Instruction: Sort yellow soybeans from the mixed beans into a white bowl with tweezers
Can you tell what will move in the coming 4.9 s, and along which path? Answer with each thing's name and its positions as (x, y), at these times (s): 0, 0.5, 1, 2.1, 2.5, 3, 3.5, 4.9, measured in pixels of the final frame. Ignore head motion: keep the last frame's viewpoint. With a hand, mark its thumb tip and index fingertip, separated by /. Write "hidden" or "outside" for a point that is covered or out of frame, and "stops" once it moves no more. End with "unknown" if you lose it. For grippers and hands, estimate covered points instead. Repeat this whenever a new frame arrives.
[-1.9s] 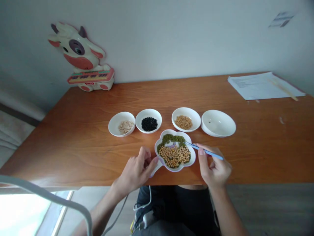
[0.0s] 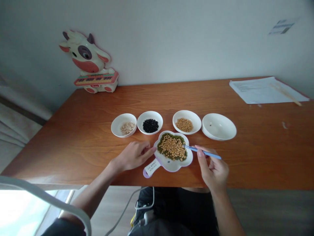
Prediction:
blue tweezers: (202, 151) (202, 150) (199, 151) (192, 154) (193, 153) (187, 150) (190, 148) (184, 147)
left hand: (156, 149)/(147, 157) (162, 147)/(153, 152) (157, 152)/(149, 153) (157, 146)/(147, 152) (155, 146)/(146, 150) (158, 153)/(148, 153) (156, 146)/(145, 150) (153, 146)/(146, 147)
right hand: (198, 153)/(195, 147) (198, 151)/(195, 145) (197, 152)/(193, 147) (190, 154)/(186, 151) (190, 153)/(186, 149) (185, 151)/(180, 147) (187, 149)/(183, 143) (182, 148)/(178, 142)

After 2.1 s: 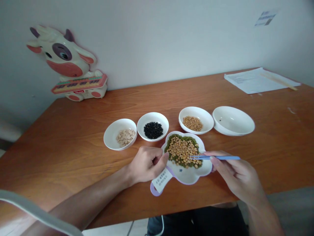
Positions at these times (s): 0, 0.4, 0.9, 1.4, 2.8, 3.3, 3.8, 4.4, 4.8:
blue tweezers: (214, 158) (213, 157) (206, 155) (208, 151) (202, 151) (224, 135) (208, 146) (204, 147) (217, 144)
flower-shaped white and purple dish of mixed beans: (187, 157) (187, 157) (185, 161) (185, 164) (186, 160) stops
left hand: (166, 155)/(154, 165) (164, 155)/(153, 162) (169, 164)/(157, 167) (165, 154)/(152, 163) (161, 156)/(153, 159) stops
right hand: (211, 159)/(204, 155) (210, 157)/(203, 153) (204, 156)/(196, 152) (205, 153)/(198, 146) (199, 152)/(193, 145) (216, 137)/(215, 126) (203, 147)/(199, 142) (200, 148)/(195, 144) (211, 144)/(206, 136)

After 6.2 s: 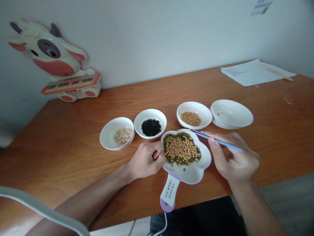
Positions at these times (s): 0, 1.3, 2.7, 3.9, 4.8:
blue tweezers: (215, 140) (212, 140) (218, 136) (208, 147) (221, 137)
right hand: (208, 140)/(204, 132) (205, 140)/(201, 133) (210, 138)/(207, 128) (204, 148)/(200, 143) (213, 138)/(212, 127)

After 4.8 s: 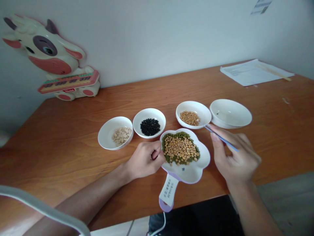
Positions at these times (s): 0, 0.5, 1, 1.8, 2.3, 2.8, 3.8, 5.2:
blue tweezers: (220, 137) (211, 145) (206, 145) (219, 139) (202, 143) (203, 143) (202, 144) (212, 142)
right hand: (212, 138)/(211, 127) (205, 145)/(202, 141) (202, 145)/(197, 141) (209, 139)/(206, 131) (199, 144)/(193, 139) (200, 144)/(195, 139) (199, 145)/(195, 141) (206, 142)/(200, 134)

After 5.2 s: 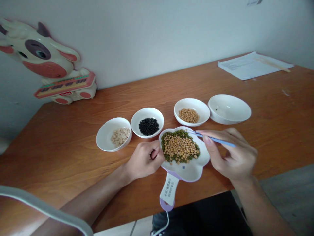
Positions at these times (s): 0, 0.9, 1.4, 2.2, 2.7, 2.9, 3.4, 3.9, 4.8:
blue tweezers: (211, 138) (200, 138) (200, 138) (205, 138) (201, 137) (196, 139) (194, 139) (196, 140) (186, 136)
right hand: (205, 138)/(198, 131) (198, 140)/(193, 136) (198, 140)/(192, 137) (202, 139)/(196, 134) (197, 139)/(193, 133) (193, 141)/(188, 136) (191, 140)/(185, 136) (195, 141)/(188, 136) (184, 137)/(176, 136)

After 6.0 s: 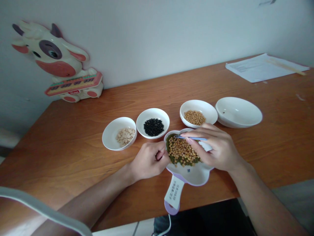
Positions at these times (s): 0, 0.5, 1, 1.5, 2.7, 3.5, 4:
blue tweezers: (191, 138) (190, 139) (190, 139) (190, 139) (190, 139) (228, 122) (193, 139)
right hand: (189, 139)/(182, 137) (188, 140)/(180, 138) (188, 140)/(180, 137) (187, 140)/(181, 138) (188, 140)/(180, 137) (218, 125)/(214, 112) (189, 140)/(184, 138)

